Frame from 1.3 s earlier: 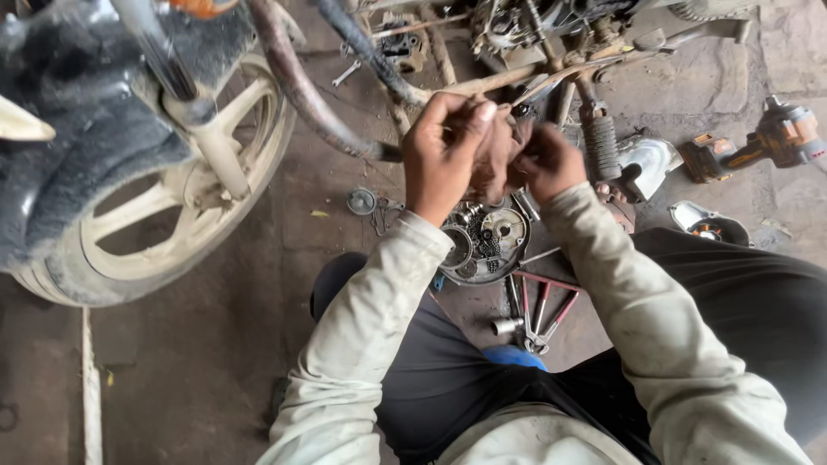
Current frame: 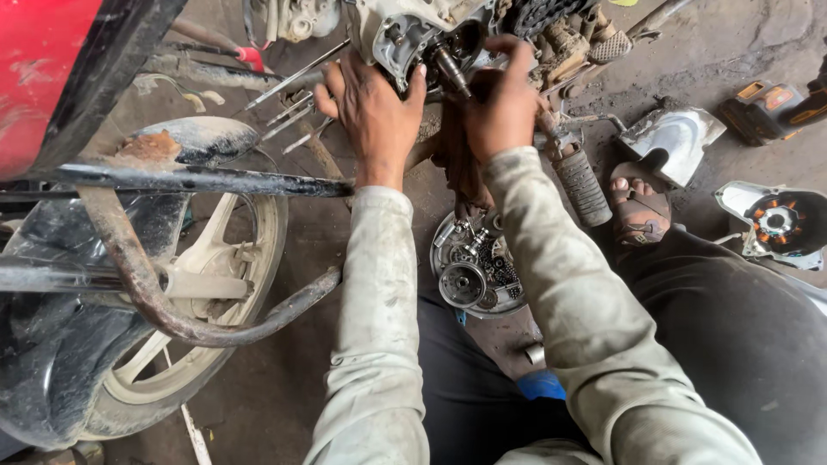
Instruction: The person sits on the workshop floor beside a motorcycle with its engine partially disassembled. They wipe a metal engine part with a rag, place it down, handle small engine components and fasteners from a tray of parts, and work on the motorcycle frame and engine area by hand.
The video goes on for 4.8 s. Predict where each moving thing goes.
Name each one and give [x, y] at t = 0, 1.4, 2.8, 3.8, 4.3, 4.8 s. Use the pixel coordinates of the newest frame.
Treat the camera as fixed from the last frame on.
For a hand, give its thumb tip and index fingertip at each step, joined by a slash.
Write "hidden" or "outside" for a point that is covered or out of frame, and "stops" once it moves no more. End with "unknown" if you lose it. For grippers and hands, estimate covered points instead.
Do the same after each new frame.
brown rag: [460, 158] [444, 167] [450, 166] [480, 163] [479, 158] [480, 152]
right hand: [455, 88]/[494, 47] [434, 76]/[453, 61] [437, 79]/[464, 62] [508, 178]/[519, 169] [545, 150]/[557, 141] [543, 142]/[564, 129]

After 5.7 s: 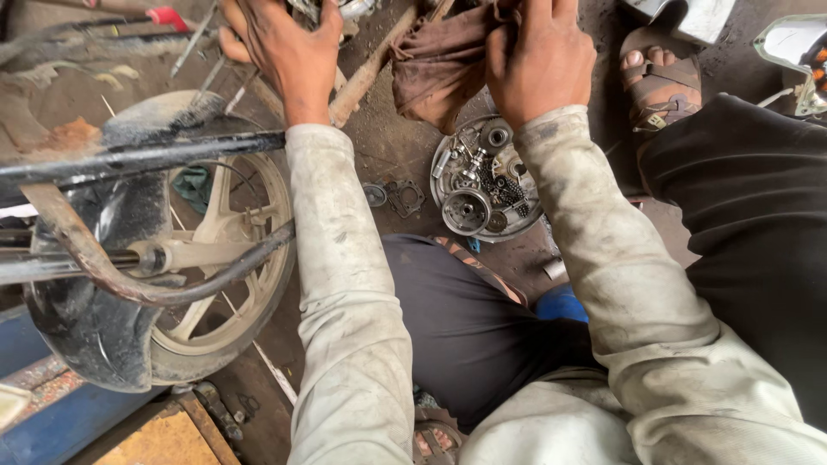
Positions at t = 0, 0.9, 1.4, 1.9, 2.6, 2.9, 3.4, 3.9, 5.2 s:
brown rag: [439, 65] [441, 56] [439, 61] [439, 62] [437, 67] [438, 59] [437, 64] [446, 48] [470, 87]
left hand: outside outside outside outside outside outside outside [365, 11]/outside [455, 65]/[440, 71]
right hand: [508, 33]/[522, 1] [505, 23]/outside [507, 31]/outside [503, 35]/outside [503, 37]/outside [495, 27]/outside [504, 33]/outside [509, 7]/outside [502, 30]/outside

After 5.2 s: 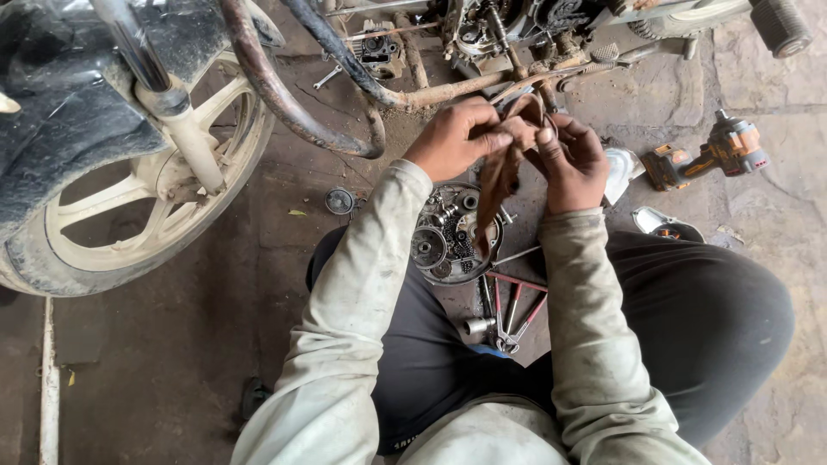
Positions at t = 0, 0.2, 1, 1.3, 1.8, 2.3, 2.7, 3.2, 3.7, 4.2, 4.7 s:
brown rag: [507, 155] [499, 133] [517, 128] [460, 120] [452, 122] [450, 113] [449, 111] [452, 104] [455, 117] [446, 126] [448, 120]
left hand: [506, 136]/[489, 136] [488, 101]/[483, 116] [451, 62]/[436, 45] [452, 42]/outside [454, 42]/[415, 4] [451, 46]/outside [450, 49]/[410, 2] [450, 47]/outside [453, 50]/[408, 1] [453, 52]/[401, 2] [441, 52]/[401, 1]
right hand: [550, 131]/[554, 117] [556, 141]/[552, 137] [559, 72]/[568, 81] [463, 69]/[476, 60] [457, 56]/[480, 56] [455, 59]/[477, 47] [464, 60]/[484, 53] [466, 51]/[508, 42] [463, 59]/[501, 45] [461, 62]/[491, 54] [463, 57]/[493, 55]

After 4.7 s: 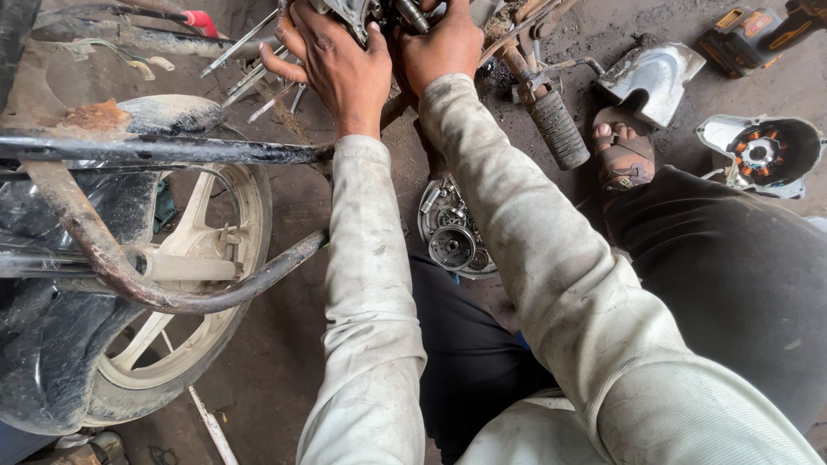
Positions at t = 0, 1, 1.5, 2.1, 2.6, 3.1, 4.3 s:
brown rag: [412, 103] [413, 98] [414, 95] [412, 91] [416, 106] [449, 108] [439, 149]
left hand: [374, 26]/outside [378, 19]/outside [390, 16]/outside [390, 19]/outside [390, 17]/outside [386, 9]/outside [365, 36]/[284, 8]
right hand: [399, 22]/[432, 2] [402, 22]/[436, 4] [405, 17]/outside [406, 16]/[435, 0] [400, 18]/outside [478, 70]/[507, 47] [475, 106]/[517, 74]

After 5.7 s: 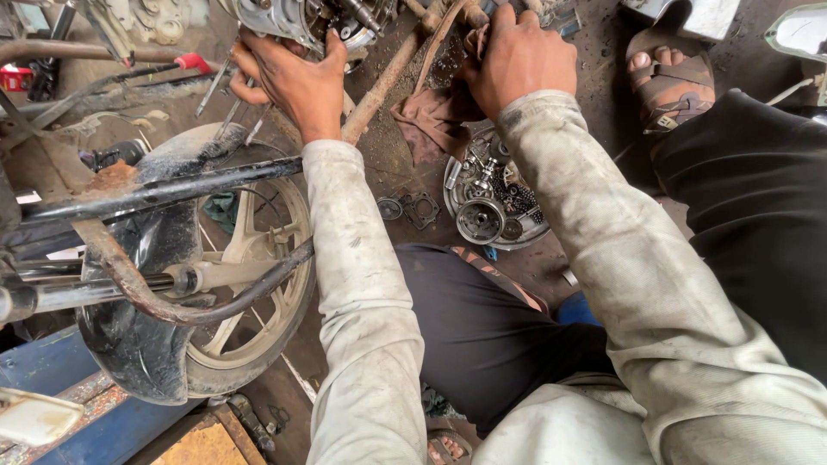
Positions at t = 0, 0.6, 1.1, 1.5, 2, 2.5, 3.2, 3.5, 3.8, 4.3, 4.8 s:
brown rag: [437, 116] [438, 113] [436, 115] [434, 114] [441, 106] [460, 75] [458, 193] [468, 216] [535, 203] [432, 237] [409, 255]
left hand: [335, 35]/[261, 21] [339, 22]/[253, 19] [338, 35]/[252, 23] [342, 23]/[251, 22] [346, 8]/[254, 7] [458, 193]/[400, 134] [391, 219]/[364, 182] [397, 257]/[499, 225] [505, 311]/[588, 204] [449, 147]/[393, 131] [492, 335]/[455, 269]
right hand: [464, 67]/[509, 24] [463, 68]/[511, 19] [463, 73]/[507, 27] [462, 69]/[508, 27] [475, 42]/[514, 13] outside [545, 172]/[479, 81] [484, 190]/[472, 153] [584, 154]/[570, 85] [405, 365]/[376, 263] [474, 295]/[421, 227]

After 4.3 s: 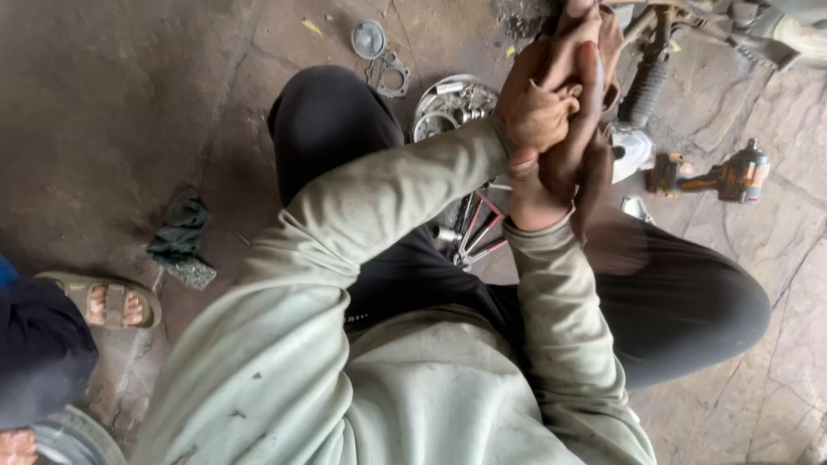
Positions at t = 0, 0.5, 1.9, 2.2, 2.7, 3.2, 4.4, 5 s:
brown rag: [569, 110] [605, 97] [595, 137] [588, 111] [579, 167] [604, 139] outside outside
left hand: [591, 81]/[599, 22] [607, 200]/[612, 141] [614, 154]/[608, 148] [631, 130]/[626, 122] [592, 164]/[586, 158] [606, 154]/[602, 148] outside outside
right hand: [522, 160]/[594, 71] [676, 160]/[581, 95] [597, 182]/[593, 155] [714, 131]/[714, 113] outside outside [616, 55]/[674, 25] [614, 58]/[665, 30]

